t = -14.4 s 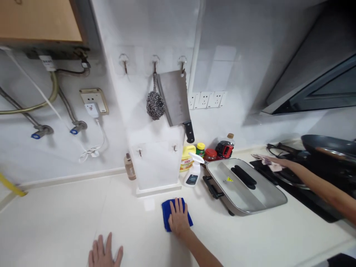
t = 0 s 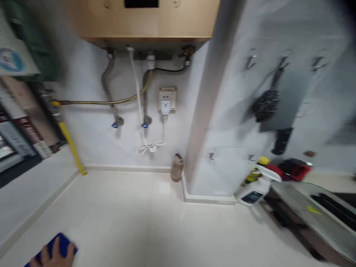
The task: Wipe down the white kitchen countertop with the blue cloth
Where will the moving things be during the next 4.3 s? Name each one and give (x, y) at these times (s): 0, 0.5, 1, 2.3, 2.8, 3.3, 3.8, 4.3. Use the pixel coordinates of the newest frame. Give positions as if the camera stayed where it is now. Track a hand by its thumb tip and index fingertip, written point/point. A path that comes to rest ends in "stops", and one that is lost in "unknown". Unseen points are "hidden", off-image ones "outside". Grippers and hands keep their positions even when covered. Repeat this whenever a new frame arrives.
blue cloth: hidden hidden (209, 249) outside outside (287, 247) (227, 221) (195, 214)

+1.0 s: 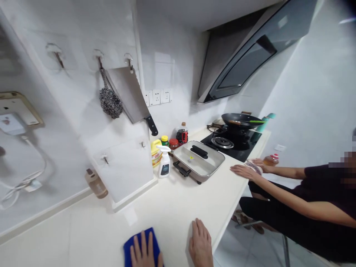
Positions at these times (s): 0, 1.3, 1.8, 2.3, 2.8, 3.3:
blue cloth: (142, 251) (207, 214) (218, 201) (187, 197) (153, 209) (123, 229)
right hand: (194, 239)/(193, 224) (205, 218)/(198, 206) (214, 204)/(211, 194) (183, 199)/(181, 189) (145, 219)/(143, 205) (113, 242)/(111, 226)

